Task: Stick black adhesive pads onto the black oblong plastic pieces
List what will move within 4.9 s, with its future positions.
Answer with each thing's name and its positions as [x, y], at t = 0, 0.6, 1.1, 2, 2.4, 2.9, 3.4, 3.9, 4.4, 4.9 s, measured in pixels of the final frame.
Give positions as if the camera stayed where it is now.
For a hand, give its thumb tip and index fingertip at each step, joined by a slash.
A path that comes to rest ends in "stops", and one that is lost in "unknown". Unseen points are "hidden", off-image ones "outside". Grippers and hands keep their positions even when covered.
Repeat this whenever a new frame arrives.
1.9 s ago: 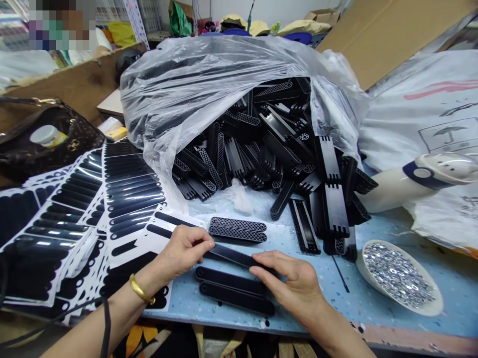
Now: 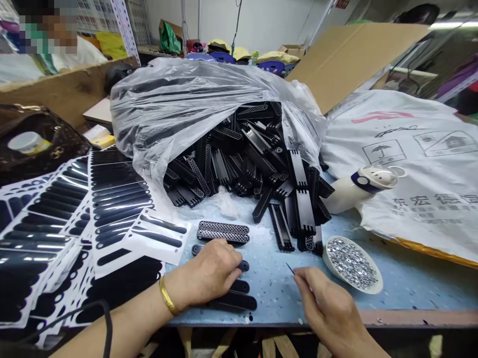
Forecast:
thin metal pick tool: [291, 270] [254, 267] [250, 269] [265, 264] [271, 262] [305, 279] hidden hidden hidden hidden
left hand: [237, 271]/[232, 274] [237, 273]/[236, 275] [236, 271]/[234, 278] [236, 273]/[234, 277] [237, 274]/[233, 277] [238, 272]/[237, 273] [235, 270]/[235, 271] [203, 284]/[213, 271] [202, 286]/[213, 275] [197, 285]/[213, 275]
right hand: [293, 276]/[290, 284] [265, 273]/[252, 274] [257, 266]/[250, 279] [248, 266]/[254, 275] [274, 260]/[275, 273] [309, 277]/[302, 267] [242, 260]/[250, 271] [238, 260]/[248, 272] [243, 252]/[254, 266] [243, 250]/[252, 262]

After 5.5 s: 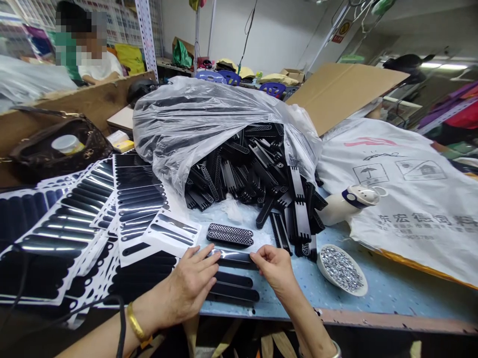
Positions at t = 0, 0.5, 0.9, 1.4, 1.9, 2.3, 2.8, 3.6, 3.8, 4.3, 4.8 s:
black oblong plastic piece: [232, 263] [231, 262] [231, 261] [230, 261] [230, 261] [231, 263] [233, 269] [239, 265] [241, 267] [232, 270] [232, 264]
glossy black adhesive pad: [233, 256] [232, 256] [231, 255] [231, 255] [231, 255] [232, 257] [234, 263] [239, 263] [241, 265] [232, 268] [232, 262]
left hand: [210, 277]/[223, 271] [209, 277]/[222, 272] [209, 277]/[222, 272] [208, 277]/[221, 272] [208, 276]/[222, 272] [208, 277]/[221, 272] [210, 278]/[223, 273] [256, 296]/[262, 270] [241, 283]/[251, 273] [201, 251]/[209, 243] [211, 252]/[210, 254]

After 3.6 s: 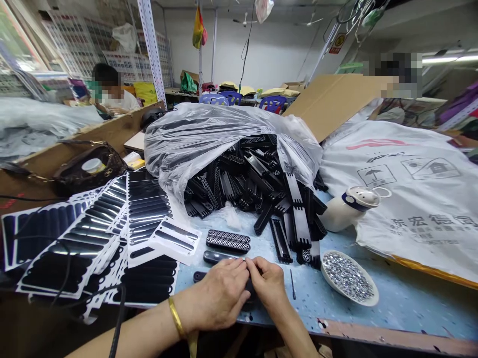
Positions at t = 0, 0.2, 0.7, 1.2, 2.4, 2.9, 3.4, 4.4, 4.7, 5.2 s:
small white sheet of black pads: [176, 239] [176, 239] [176, 239] [176, 239] [181, 243] [100, 190] [99, 216] stops
long white sheet of black pads: [148, 211] [148, 211] [148, 211] [148, 211] [148, 211] [148, 211] [148, 211] [145, 223] [150, 221] [148, 221]
glossy black adhesive pad: hidden hidden hidden hidden hidden hidden [154, 246] [145, 266] [168, 260] [207, 251]
left hand: [248, 296]/[255, 271] [234, 283]/[244, 274] [198, 254]/[206, 247] [209, 256]/[208, 258] [177, 253]/[171, 247] [76, 204]/[94, 195] [125, 260]/[130, 247] [128, 253]/[133, 260] [131, 260]/[131, 269] [134, 252]/[134, 264]

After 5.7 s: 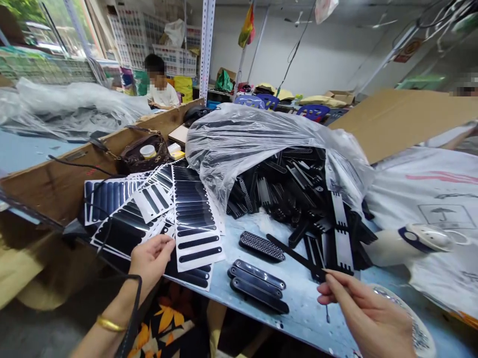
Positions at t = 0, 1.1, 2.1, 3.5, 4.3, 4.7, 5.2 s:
glossy black adhesive pad: [296, 256] [280, 258] [262, 249] stops
left hand: [182, 240]/[178, 242] [269, 241]/[255, 251] [243, 252]/[244, 249] stops
right hand: [325, 275]/[323, 271] [293, 266]/[286, 260] [282, 256]/[279, 256] [276, 259]/[269, 256] stops

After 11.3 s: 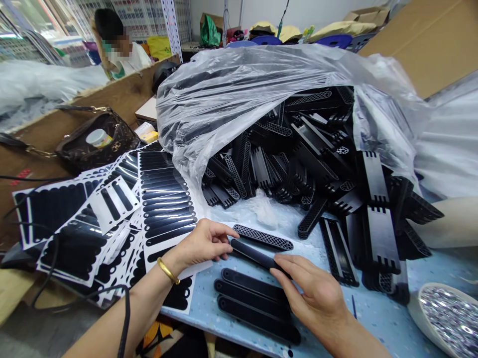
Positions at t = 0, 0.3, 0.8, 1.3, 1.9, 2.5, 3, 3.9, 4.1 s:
left hand: [232, 251]/[238, 242] [232, 251]/[238, 244] [231, 251]/[239, 246] [232, 251]/[238, 245] [232, 252]/[237, 244] [234, 250]/[236, 244] [238, 243]/[235, 247] stops

